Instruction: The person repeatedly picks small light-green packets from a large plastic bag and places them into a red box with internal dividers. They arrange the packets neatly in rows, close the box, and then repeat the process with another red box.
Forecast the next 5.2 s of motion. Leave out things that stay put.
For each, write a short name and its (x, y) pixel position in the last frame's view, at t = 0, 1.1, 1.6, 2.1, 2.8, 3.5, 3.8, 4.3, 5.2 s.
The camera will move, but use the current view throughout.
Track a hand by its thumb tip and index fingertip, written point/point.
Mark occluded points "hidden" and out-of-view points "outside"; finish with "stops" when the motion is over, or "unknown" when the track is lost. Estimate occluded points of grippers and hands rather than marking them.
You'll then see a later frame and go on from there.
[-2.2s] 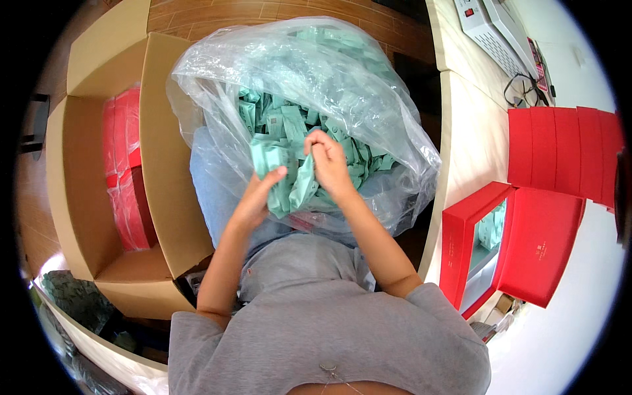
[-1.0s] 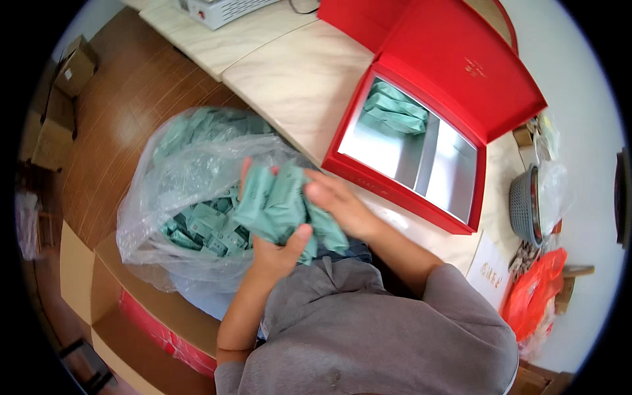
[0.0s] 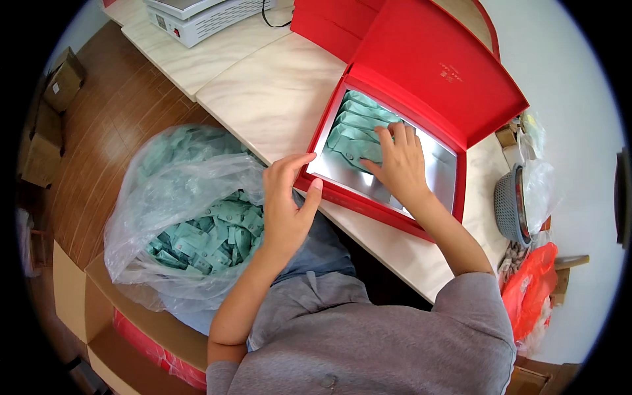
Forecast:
light-green packet: hidden (205, 236) (207, 263) (187, 249) (179, 273) (199, 256) (191, 269) (184, 266) (192, 277)
left hand: (320, 183)/(313, 158) (190, 239)/(208, 226) (180, 250)/(201, 248) (174, 245)/(177, 236) (149, 267)/(164, 266) (163, 252)/(184, 230) (154, 260)/(171, 256) (159, 265)/(175, 270) (149, 263)/(172, 249)
right hand: (367, 162)/(378, 132) (218, 249)/(226, 232) (203, 257)/(214, 255) (200, 257)/(197, 238) (209, 277)/(208, 271) (199, 239)/(209, 260) (200, 258)/(202, 253) (192, 265)/(196, 260) (205, 283)/(208, 271)

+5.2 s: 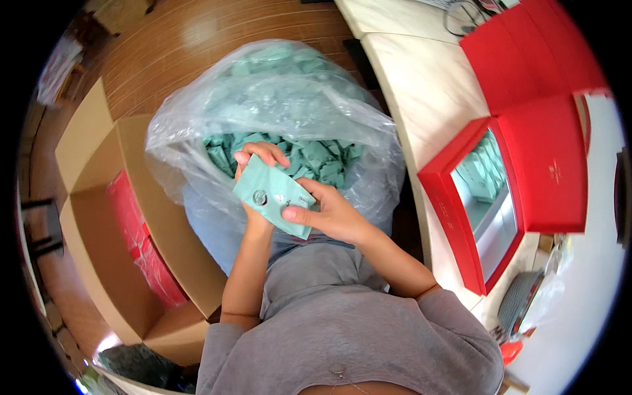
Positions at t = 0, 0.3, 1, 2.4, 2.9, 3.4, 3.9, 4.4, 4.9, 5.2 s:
light-green packet: (274, 197) (376, 183) (470, 181) hidden hidden hidden hidden hidden hidden hidden
bunch of light-green packets: hidden hidden hidden (324, 165) (277, 181) (265, 196) (268, 203) (268, 206) (259, 202) (258, 196)
left hand: (235, 154)/(270, 155) (316, 158)/(341, 155) (345, 168)/(351, 169) (276, 185)/(283, 183) (262, 171)/(281, 166) (258, 184)/(267, 182) (264, 189)/(269, 190) (250, 193)/(275, 188) (245, 188)/(262, 186) (253, 184)/(253, 181)
right hand: (286, 210)/(286, 199) (376, 195)/(393, 180) (473, 194)/(489, 189) (332, 163)/(330, 147) (294, 203)/(292, 183) (290, 201)/(278, 175) (310, 185)/(303, 183) (288, 208)/(279, 204) (299, 148)/(302, 132) (277, 178)/(275, 170)

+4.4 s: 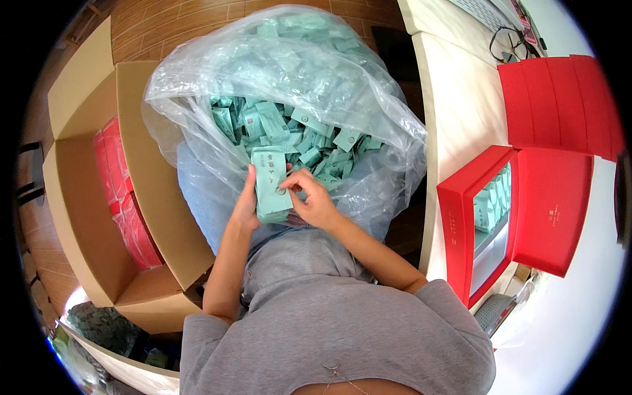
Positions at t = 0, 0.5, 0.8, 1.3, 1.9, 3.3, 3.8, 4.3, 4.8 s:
bunch of light-green packets: (271, 184) (261, 177) (261, 171) (246, 161) (251, 168) (240, 159) (229, 173) (281, 156) (483, 239)
left hand: (254, 166)/(281, 164) (249, 159)/(266, 159) (259, 157)/(258, 152) (246, 144)/(229, 142) (259, 152)/(244, 142) (197, 155)/(233, 127) (177, 176)/(214, 129) (227, 157)/(269, 119) (423, 186)/(432, 161)
right hand: (293, 189)/(284, 184) (311, 126)/(317, 110) (288, 155)/(284, 145) (292, 189)/(295, 179) (287, 207)/(279, 202) (282, 201)/(297, 183) (278, 204)/(286, 198) (320, 191)/(343, 159) (481, 251)/(495, 241)

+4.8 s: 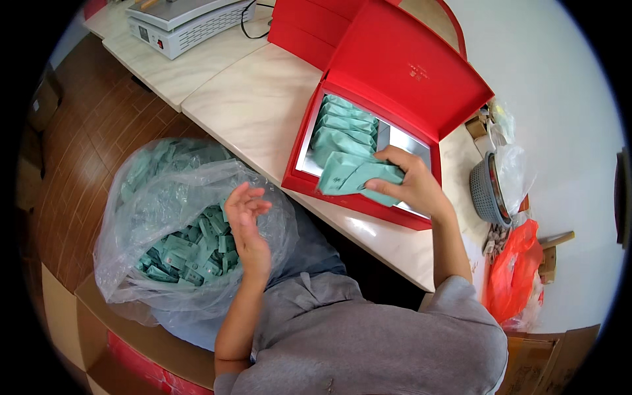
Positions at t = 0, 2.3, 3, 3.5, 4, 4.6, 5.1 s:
small bunch of light-green packets: hidden (188, 294) (222, 261) (213, 253) (229, 286) (230, 293) (221, 231)
left hand: (242, 214)/(247, 184) (179, 297)/(190, 285) (239, 278)/(212, 250) (172, 291)/(179, 256) (239, 285)/(218, 262) (242, 288)/(211, 261) (221, 222)/(182, 206)
right hand: (367, 187)/(375, 163) (218, 252)/(211, 252) (224, 259)/(202, 230) (231, 268)/(221, 249) (210, 280)/(179, 251) (214, 273)/(194, 261) (260, 255)/(245, 213)

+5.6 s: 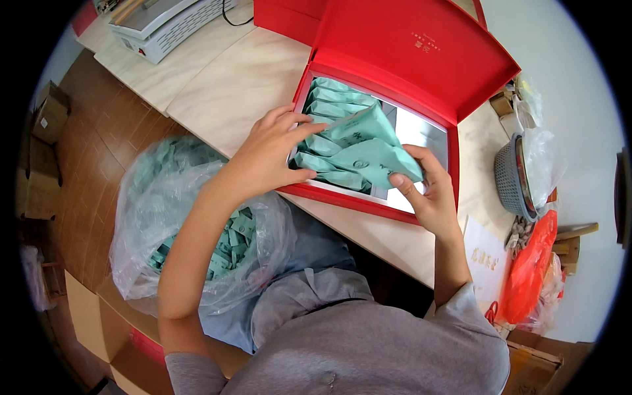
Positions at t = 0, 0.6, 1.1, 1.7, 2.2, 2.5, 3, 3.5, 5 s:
small bunch of light-green packets: (373, 153) (338, 168) (323, 169) (324, 173) (326, 173) (328, 174) (328, 174) (328, 174) hidden
left hand: (309, 174)/(314, 128) (296, 131)/(333, 114) (294, 167)/(305, 155) (295, 169)/(296, 163) (290, 168)/(291, 162) (286, 137)/(289, 129) (297, 131)/(300, 127) (288, 158)/(295, 149) (221, 231)/(209, 230)
right hand: (389, 178)/(395, 153) (360, 180)/(361, 155) (358, 202)/(346, 172) (342, 212)/(334, 177) (360, 209)/(358, 180) (345, 165)/(345, 117) unknown

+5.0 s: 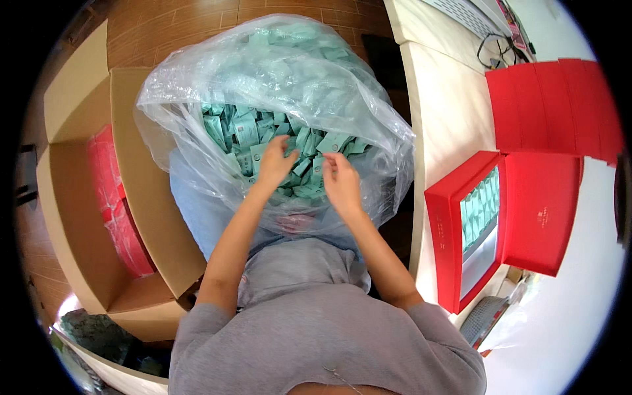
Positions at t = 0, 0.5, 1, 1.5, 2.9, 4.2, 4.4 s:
pair of light-green packets: hidden hidden (267, 163) (300, 163) (471, 242) hidden hidden
light-green packet: hidden hidden hidden hidden hidden (280, 162) (258, 168)
left hand: (295, 151)/(284, 137) (309, 135)/(295, 132) (249, 154)/(259, 136) (281, 158)/(295, 148) (319, 181)/(329, 171) (281, 163)/(270, 152) (266, 161)/(263, 154)
right hand: (327, 167)/(328, 158) (328, 183)/(328, 178) (272, 182)/(281, 156) (317, 172)/(313, 155) (475, 237)/(482, 238) (286, 179)/(291, 165) (272, 192)/(274, 181)

